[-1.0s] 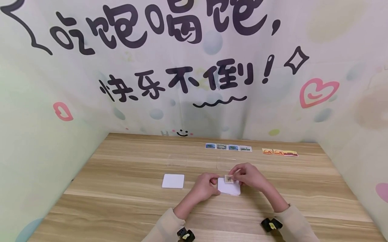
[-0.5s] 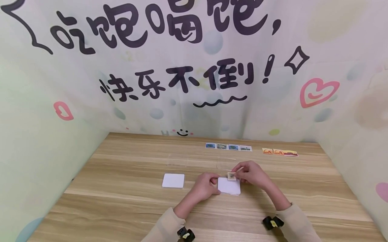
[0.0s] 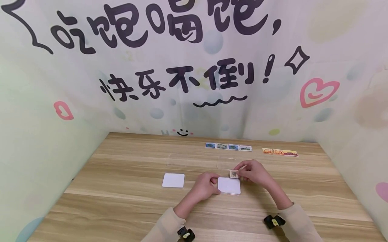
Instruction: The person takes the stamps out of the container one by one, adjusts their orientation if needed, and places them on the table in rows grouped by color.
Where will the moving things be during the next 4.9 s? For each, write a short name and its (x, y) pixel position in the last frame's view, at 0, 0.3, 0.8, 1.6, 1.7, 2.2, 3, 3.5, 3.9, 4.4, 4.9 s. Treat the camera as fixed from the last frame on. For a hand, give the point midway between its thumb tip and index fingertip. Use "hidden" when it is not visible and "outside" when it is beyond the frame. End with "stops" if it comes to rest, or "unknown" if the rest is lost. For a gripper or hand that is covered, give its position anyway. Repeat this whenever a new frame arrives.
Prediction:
small beige postage stamp: (234, 174) (236, 173) (239, 171) (244, 168) (245, 168) (247, 167) (251, 164) (253, 163) (254, 162) (255, 161) (256, 160)
right hand: (235, 172) (237, 171) (240, 169) (245, 166) (246, 166) (248, 165) (253, 163) (255, 161) (256, 161) stops

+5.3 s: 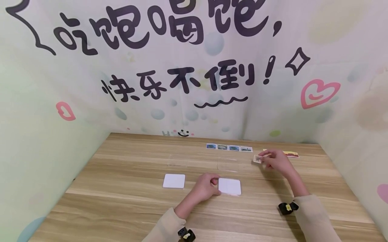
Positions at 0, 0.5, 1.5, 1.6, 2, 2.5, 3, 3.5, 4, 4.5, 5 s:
small beige postage stamp: (258, 159) (258, 158) (259, 154) (260, 154) (260, 153) stops
right hand: (259, 158) (260, 156) (261, 153) stops

